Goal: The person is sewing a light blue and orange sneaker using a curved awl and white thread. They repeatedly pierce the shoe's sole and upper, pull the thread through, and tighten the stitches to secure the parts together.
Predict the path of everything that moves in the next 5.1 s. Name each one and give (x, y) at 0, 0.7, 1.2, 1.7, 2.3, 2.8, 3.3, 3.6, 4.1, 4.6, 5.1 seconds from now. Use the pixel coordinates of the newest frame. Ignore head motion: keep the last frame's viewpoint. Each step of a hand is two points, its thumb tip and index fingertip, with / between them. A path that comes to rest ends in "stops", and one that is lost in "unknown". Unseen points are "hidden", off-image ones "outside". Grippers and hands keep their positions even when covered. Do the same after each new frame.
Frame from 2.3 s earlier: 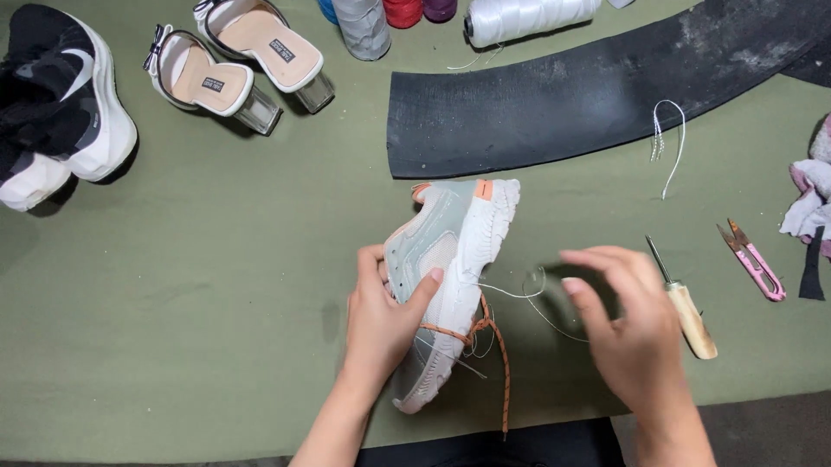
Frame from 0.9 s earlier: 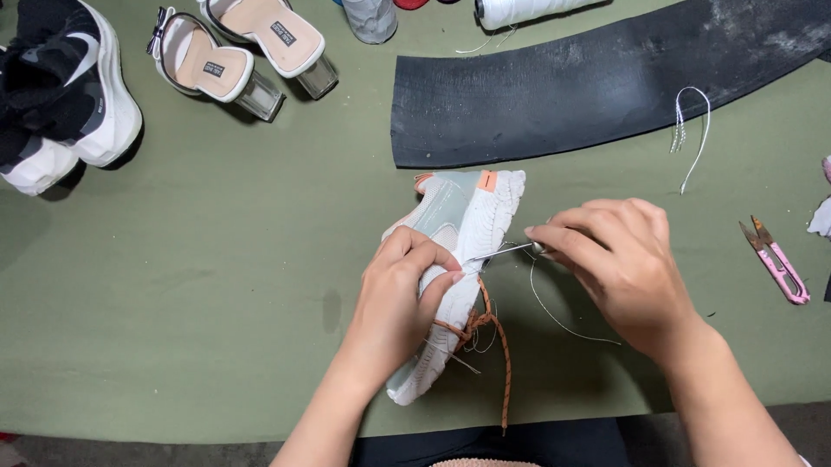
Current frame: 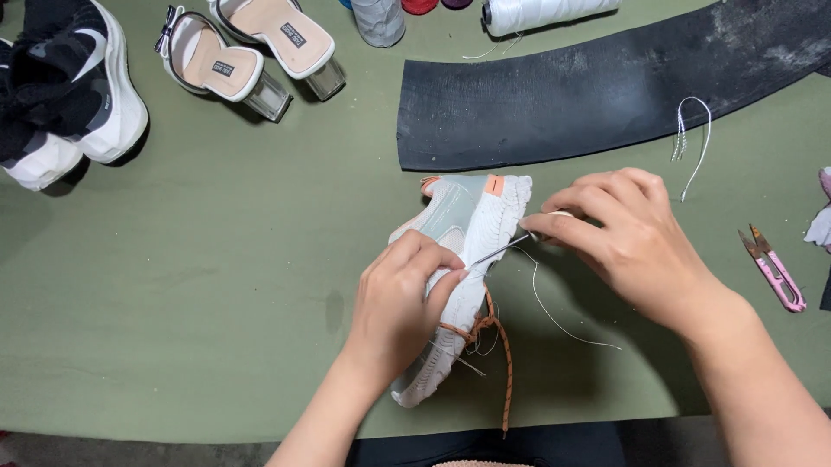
wooden-handled awl: (545, 228) (523, 222) (534, 227) (545, 241) (549, 242) (547, 238) (539, 234) (538, 234) (531, 237) (542, 250) (543, 260)
left hand: (457, 270)/(453, 269) (415, 284)/(443, 294) (452, 275)/(451, 286) (449, 277)/(456, 273) (464, 266)/(467, 267) (460, 263)/(462, 267) (453, 258)/(450, 271) (467, 258)/(453, 267) stops
right hand: (553, 226)/(531, 221) (537, 214)/(509, 221) (541, 236)/(518, 223) (544, 246)/(524, 229) (557, 245)/(530, 232) (554, 243)/(529, 229) (555, 236)/(520, 227) (555, 234)/(516, 228) (534, 243)/(507, 231) (546, 257)/(514, 238) (544, 268)/(512, 245)

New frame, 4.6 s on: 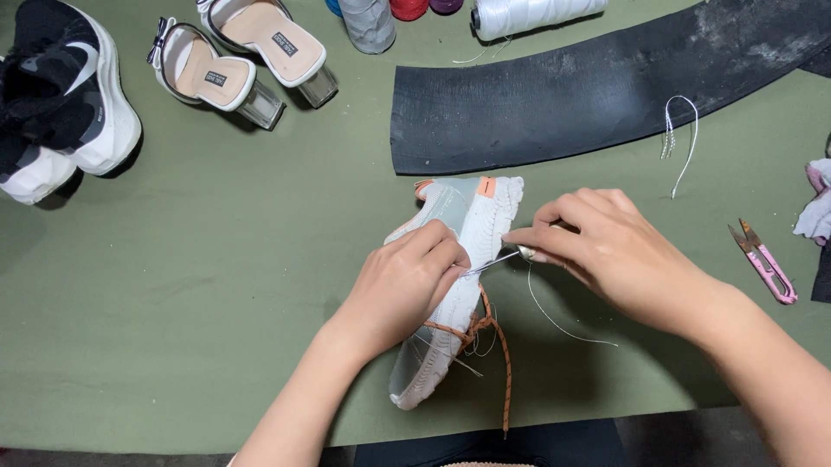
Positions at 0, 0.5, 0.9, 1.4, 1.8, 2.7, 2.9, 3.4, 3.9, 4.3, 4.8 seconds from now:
light blue and orange sneaker: (451, 283) (451, 283) (451, 283) (452, 283) (452, 283) (447, 284) (470, 292) (505, 305) (514, 309) stops
wooden-handled awl: (535, 249) (536, 259) (542, 263) (549, 268) (553, 270) (722, 263) (783, 260) stops
white stitching thread: (532, 292) (533, 292) (534, 294) (535, 295) (532, 298) (531, 194) (536, 163) (540, 159) (542, 290) (549, 295) (557, 297)
left hand: (458, 263)/(451, 268) (460, 265)/(451, 269) (459, 264)/(454, 270) (459, 262)/(454, 267) (455, 261)/(454, 265) (416, 255)/(436, 257) (434, 282)/(452, 275) (510, 299)/(498, 296) (510, 304)/(502, 303) (501, 291)/(510, 282) (494, 277)/(488, 300)
right hand: (539, 256)/(508, 238) (538, 266)/(506, 245) (541, 277)/(523, 254) (546, 279)/(530, 257) (553, 285)/(542, 260) (598, 260)/(603, 229) (516, 283)/(537, 263) (535, 307)/(550, 277) (542, 286)/(544, 277) (545, 288)/(552, 291) (556, 289)/(560, 292)

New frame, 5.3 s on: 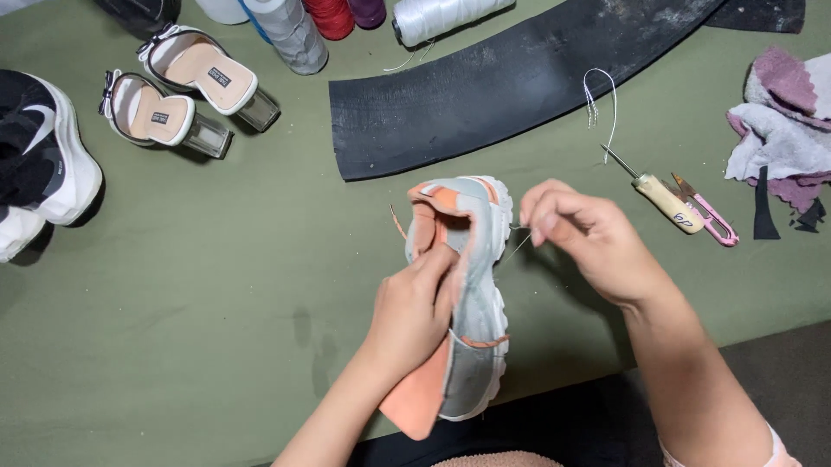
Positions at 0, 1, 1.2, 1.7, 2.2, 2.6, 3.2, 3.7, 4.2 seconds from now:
light blue and orange sneaker: (465, 292) (470, 287) (470, 287) (480, 294) (488, 297) (470, 298) (394, 285) (388, 284) (407, 278)
white stitching thread: (518, 244) (593, 254) (576, 260) (474, 263) (570, 258) (547, 264) (479, 241) (428, 224) (476, 206)
left hand: (452, 277)/(456, 277) (419, 345)/(413, 371) (408, 291)/(413, 328) (456, 268)/(451, 287) (442, 302)/(466, 315) (437, 291)/(438, 300) (368, 287)/(378, 284) (362, 289)/(367, 292) (355, 297)/(352, 303)
right hand: (536, 216)/(534, 244) (724, 179)/(709, 205) (616, 221)/(606, 238) (505, 266)/(514, 278) (610, 196)/(595, 217) (593, 199)/(581, 220) (402, 178)/(414, 193) (405, 167)/(411, 189) (508, 92)/(502, 128)

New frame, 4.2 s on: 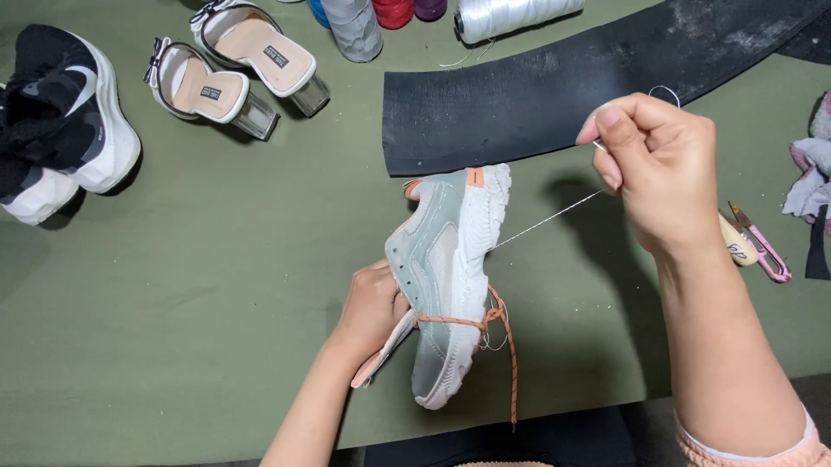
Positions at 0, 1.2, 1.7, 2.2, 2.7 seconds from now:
light blue and orange sneaker: (449, 282) (539, 294) (538, 297) (534, 306) (516, 287)
white stitching thread: (548, 219) (543, 275) (646, 274) (648, 234) (637, 226)
left hand: (392, 296)/(390, 301) (484, 280)/(501, 312) (480, 289)/(503, 308) (370, 251)/(377, 218) (527, 322)/(538, 331)
right hand: (602, 103)/(586, 141) (601, 296)/(588, 307) (735, 211)/(705, 232) (731, 152)/(691, 161) (718, 128)/(680, 140)

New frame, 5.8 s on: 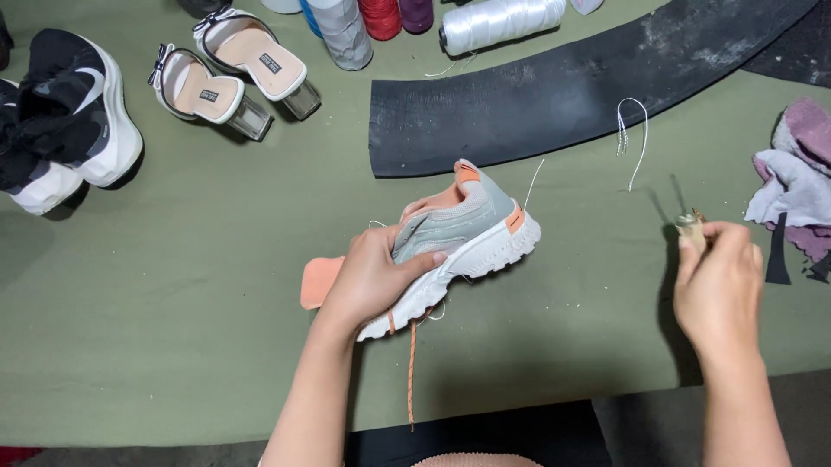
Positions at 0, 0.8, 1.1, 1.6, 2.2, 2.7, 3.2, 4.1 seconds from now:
light blue and orange sneaker: (435, 249) (439, 249) (441, 252) (441, 252) (430, 245) (415, 241) (426, 253) (439, 252)
wooden-handled awl: (691, 231) (521, 315) (517, 318) (515, 319) (496, 292) (481, 287) (466, 281) hidden
left hand: (440, 255)/(422, 271) (446, 258)/(413, 272) (448, 260)/(418, 277) (447, 258)/(426, 276) (438, 243)/(420, 253) (417, 240)/(419, 234) (433, 252)/(429, 234) (437, 264)/(433, 258)
right hand: (686, 242)/(705, 237) (525, 328)/(511, 297) (518, 328)/(506, 299) (514, 329)/(503, 297) (532, 318)/(487, 282) (456, 249)/(436, 246) (486, 292)/(470, 278) (499, 298)/(490, 286)

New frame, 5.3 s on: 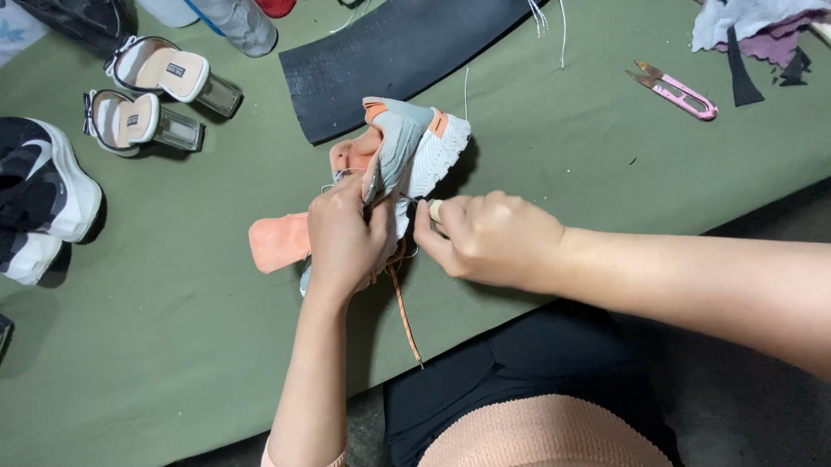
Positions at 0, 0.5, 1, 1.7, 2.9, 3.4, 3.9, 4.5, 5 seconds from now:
light blue and orange sneaker: (387, 191) (387, 183) (395, 191) (399, 211) (417, 224) (415, 227) (402, 206) (414, 216) (421, 220)
wooden-handled awl: (436, 210) (458, 228) (476, 244) hidden (512, 289) (502, 284) (510, 278) (521, 302) hidden
left hand: (385, 204)/(383, 204) (386, 201)/(384, 201) (410, 214)/(409, 209) (435, 256)/(422, 235) (411, 221)/(419, 216) (419, 216)/(424, 221) (394, 229)/(417, 203) (409, 254)/(422, 258) (415, 249)/(428, 260)
right hand: (445, 212)/(432, 211) (440, 206)/(432, 201) (469, 254)/(465, 226) (482, 286)/(491, 263) (499, 290)/(510, 277) (501, 263)/(494, 280) (514, 266)/(513, 282) (511, 303)/(515, 287) (499, 299)/(500, 284)

